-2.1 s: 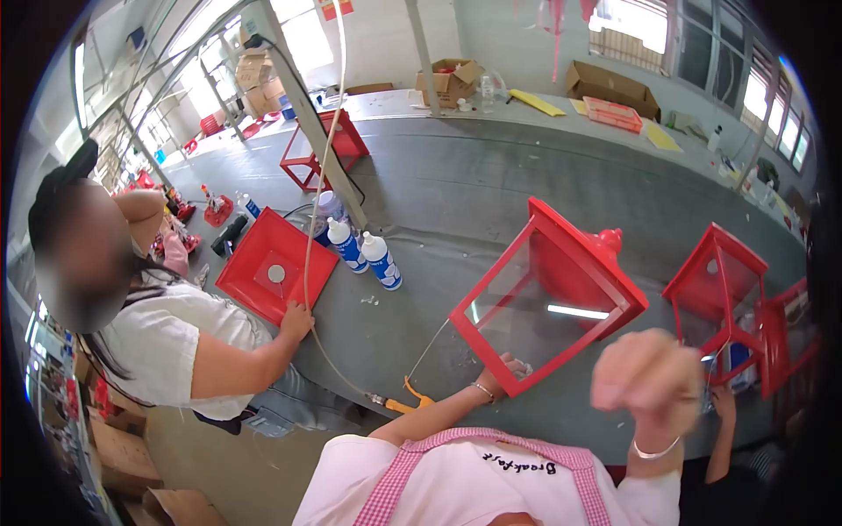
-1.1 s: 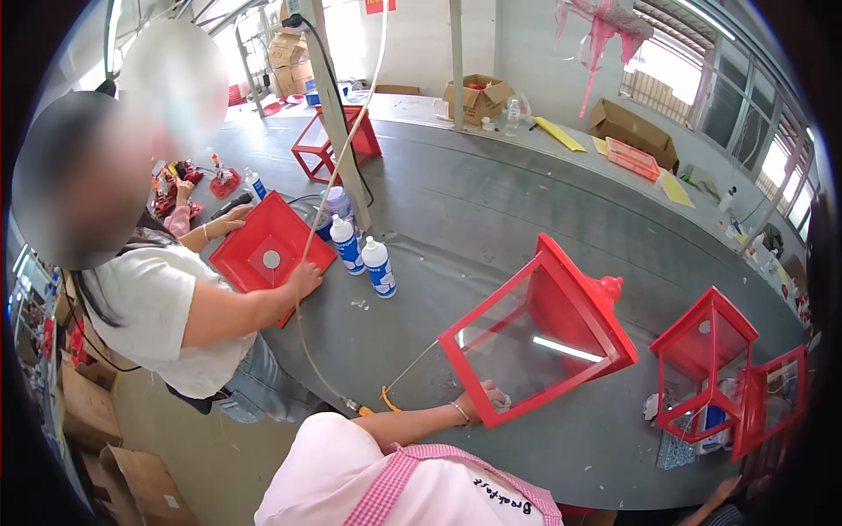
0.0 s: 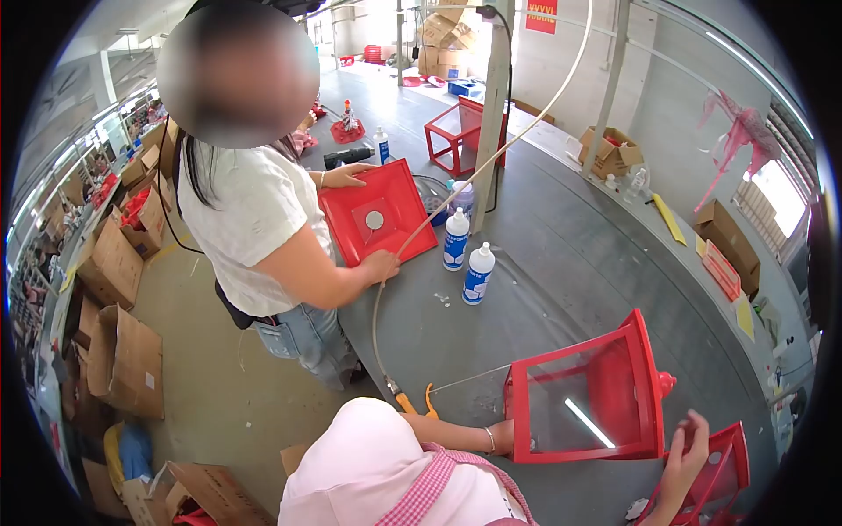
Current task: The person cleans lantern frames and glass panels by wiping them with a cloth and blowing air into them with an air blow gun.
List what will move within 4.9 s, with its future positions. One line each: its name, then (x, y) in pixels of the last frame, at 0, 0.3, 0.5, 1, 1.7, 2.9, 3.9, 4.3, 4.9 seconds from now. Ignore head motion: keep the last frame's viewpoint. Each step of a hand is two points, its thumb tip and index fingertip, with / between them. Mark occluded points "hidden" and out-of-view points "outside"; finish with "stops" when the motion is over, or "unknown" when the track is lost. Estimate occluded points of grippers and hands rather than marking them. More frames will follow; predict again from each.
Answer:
red lantern frame with clear panels: (589, 397) (588, 400) (589, 406) (592, 405) (586, 400) (586, 395) (589, 391) (588, 392) (605, 363)
grey wiping cloth: (539, 422) (543, 417) (563, 383) (552, 425) (540, 431) (571, 441) (562, 445) (476, 400) (460, 332)
left hand: (519, 450)/(525, 444) (538, 426)/(543, 419) (560, 395)/(563, 390) (550, 439)/(551, 437) (526, 443)/(531, 441) (561, 445)/(573, 445) (562, 437)/(566, 439) (479, 392)/(492, 387) (453, 355)/(456, 338)
right hand: (677, 435)/(690, 412) (663, 365)/(670, 357) (647, 361)/(655, 363) (642, 360)/(654, 362) (646, 364)/(661, 365) (643, 357)/(658, 362) (644, 355)/(660, 360) (645, 357)/(660, 362) (747, 324)/(757, 257)

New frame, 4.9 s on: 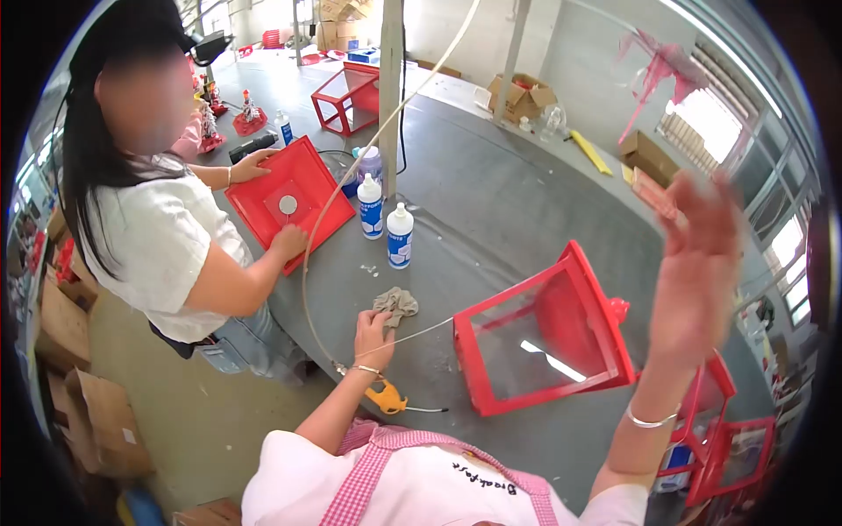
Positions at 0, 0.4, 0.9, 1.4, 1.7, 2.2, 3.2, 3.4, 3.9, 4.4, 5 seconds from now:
red lantern frame with clear panels: (546, 335) (546, 335) (546, 335) (546, 335) (540, 334) (545, 318) (569, 321) (570, 321) (572, 321) (571, 325) (564, 326)
yellow air blow gun: (387, 397) (387, 397) (387, 397) (387, 397) (387, 397) (383, 395) (457, 347) (465, 366) (481, 366) (439, 378) (467, 335)
left hand: (390, 332)/(389, 313) (387, 338)/(384, 317) (385, 333)/(384, 311) (378, 374)/(394, 357) (364, 374)/(383, 355) (357, 390)/(385, 370) (456, 360)/(453, 352) (461, 368)/(458, 359) (475, 363)/(476, 349) (426, 393)/(411, 387) (463, 357)/(462, 365)
right hand: (717, 268)/(718, 189) (801, 288)/(759, 120) (551, 340)/(517, 317) (611, 293)/(617, 275) (607, 311)/(614, 304) (602, 307)/(612, 302) (614, 301)/(625, 301) unknown

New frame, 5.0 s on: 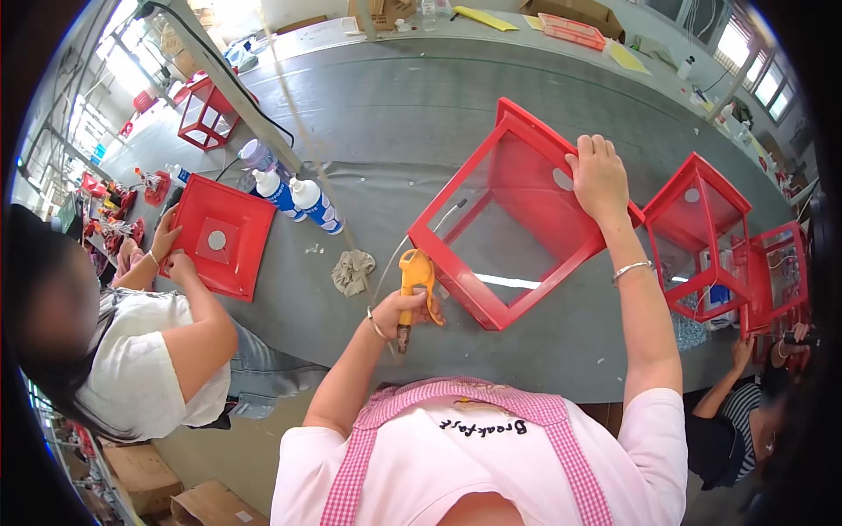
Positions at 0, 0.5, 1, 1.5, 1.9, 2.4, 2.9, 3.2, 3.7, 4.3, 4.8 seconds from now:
red lantern frame with clear panels: (516, 217) (518, 218) (516, 221) (526, 157) (484, 68) (450, 65) stops
yellow air blow gun: (417, 276) (408, 298) (450, 331) (416, 337) (414, 317) (410, 317) (423, 329) (445, 342) (438, 348) (413, 349) (359, 350)
red lantern frame with clear panels: (696, 237) (696, 237) (696, 237) (696, 237) (696, 237) (696, 237) (696, 237) (696, 237) (697, 231) (684, 197) (545, 214)
left hand: (427, 299)/(431, 307) (401, 324)/(390, 323) (441, 344)/(445, 320) (407, 359)/(412, 340) (409, 347)/(413, 333) (411, 344)/(414, 332) (414, 348)/(409, 323) (415, 357)/(413, 329) (409, 359)/(411, 333) (408, 357)/(408, 334) (367, 352)/(364, 331)
right hand: (570, 155)/(584, 151) (570, 157)/(583, 152) (568, 162)/(582, 157) (556, 90)/(566, 82) (491, 53)/(490, 32) (491, 118)/(486, 88) (646, 274)/(643, 271) (709, 348)/(706, 347) (740, 277)/(734, 261) (704, 243)/(709, 213) (545, 292)/(559, 239)

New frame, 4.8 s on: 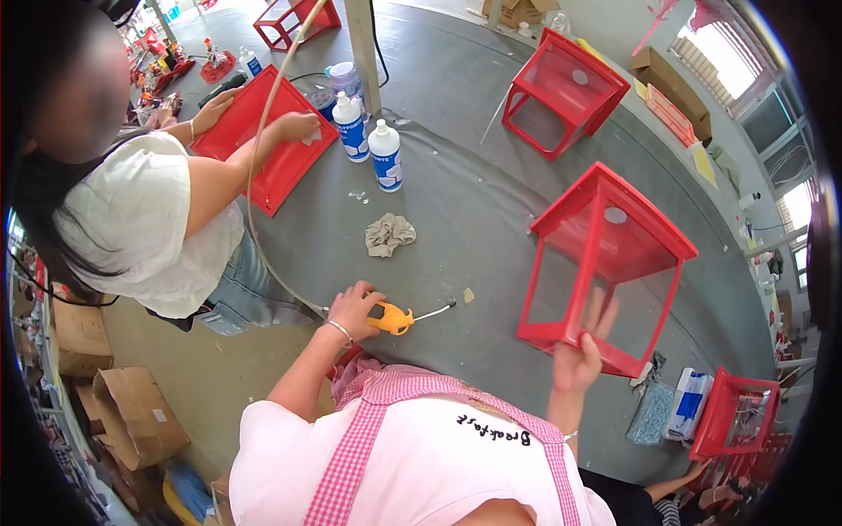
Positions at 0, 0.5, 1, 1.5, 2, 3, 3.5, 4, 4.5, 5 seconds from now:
grey wiping cloth: (389, 234) (396, 232) (402, 263) (459, 312) (461, 306) (444, 311) (441, 306) (439, 313) stops
yellow air blow gun: (392, 320) (341, 338) stops
red lantern frame with clear panels: (605, 270) (579, 274) stops
left hand: (374, 320)/(381, 298) (388, 229)/(381, 213) (382, 251)/(394, 243) (436, 309)/(444, 304) (442, 316)/(455, 296) (431, 301)/(435, 305) (428, 288)/(439, 287) (427, 298)/(432, 296) (431, 303)/(429, 306) (429, 302)/(437, 291)
right hand: (586, 337)/(609, 296) (496, 356)/(500, 334) (447, 369)/(444, 340) (462, 326)/(456, 306) (463, 329)/(470, 313) (453, 320)/(445, 311) (460, 310)/(447, 295) (461, 309)/(450, 290) (442, 324)/(437, 305) (456, 318)/(443, 306)

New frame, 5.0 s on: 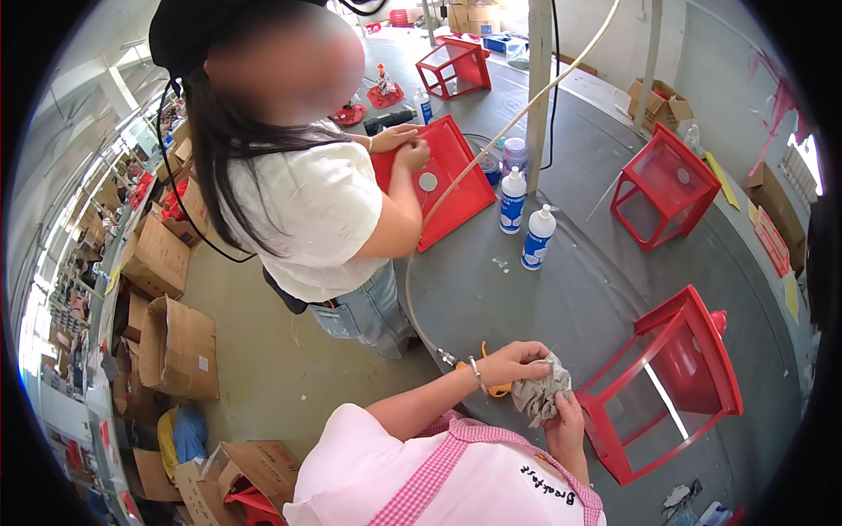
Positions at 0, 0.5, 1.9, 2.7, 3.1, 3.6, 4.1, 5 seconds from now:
left hand: (546, 372)/(553, 365) (543, 368)/(546, 368) (551, 374)/(550, 374) (543, 383)/(539, 384) (545, 374)/(546, 376) (551, 383)/(553, 381) (555, 384)/(553, 385) (554, 372)/(558, 373)
right hand: (560, 392)/(552, 380) (568, 395)/(556, 387) (555, 403)/(540, 393) (540, 403)/(537, 392) (545, 401)/(547, 385) (547, 404)/(553, 381) (559, 399)/(559, 392) (545, 401)/(545, 385)

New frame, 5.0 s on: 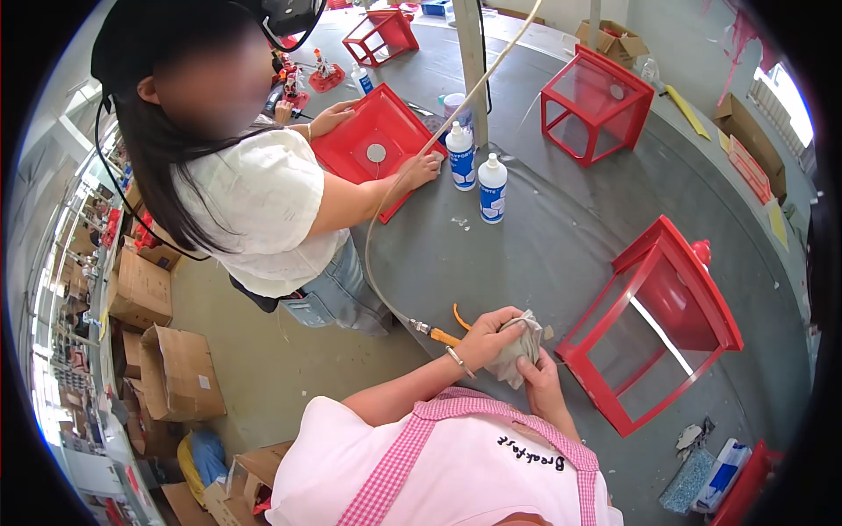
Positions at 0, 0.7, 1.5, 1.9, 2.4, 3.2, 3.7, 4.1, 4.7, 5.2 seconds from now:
grey wiping cloth: (517, 346) (522, 345) (522, 345) (520, 348) (522, 348) (519, 323) (517, 345) (524, 341) (509, 328) (522, 328)
left hand: (523, 326)/(529, 326) (514, 349)/(522, 339) (522, 342)/(527, 329) (514, 344)/(520, 327) (511, 341)/(520, 341) (506, 324)/(516, 307) (491, 326)/(513, 300) (493, 307)/(522, 310) (499, 315)/(502, 302) (512, 337)/(519, 319)
right hand: (521, 358)/(520, 341) (527, 353)/(528, 340) (534, 350)/(535, 337) (530, 349)/(531, 336) (530, 347)/(534, 330) (533, 337)/(534, 316) (545, 347)/(536, 336) (549, 349)/(534, 339) (532, 356)/(522, 338) (523, 351)/(522, 318)

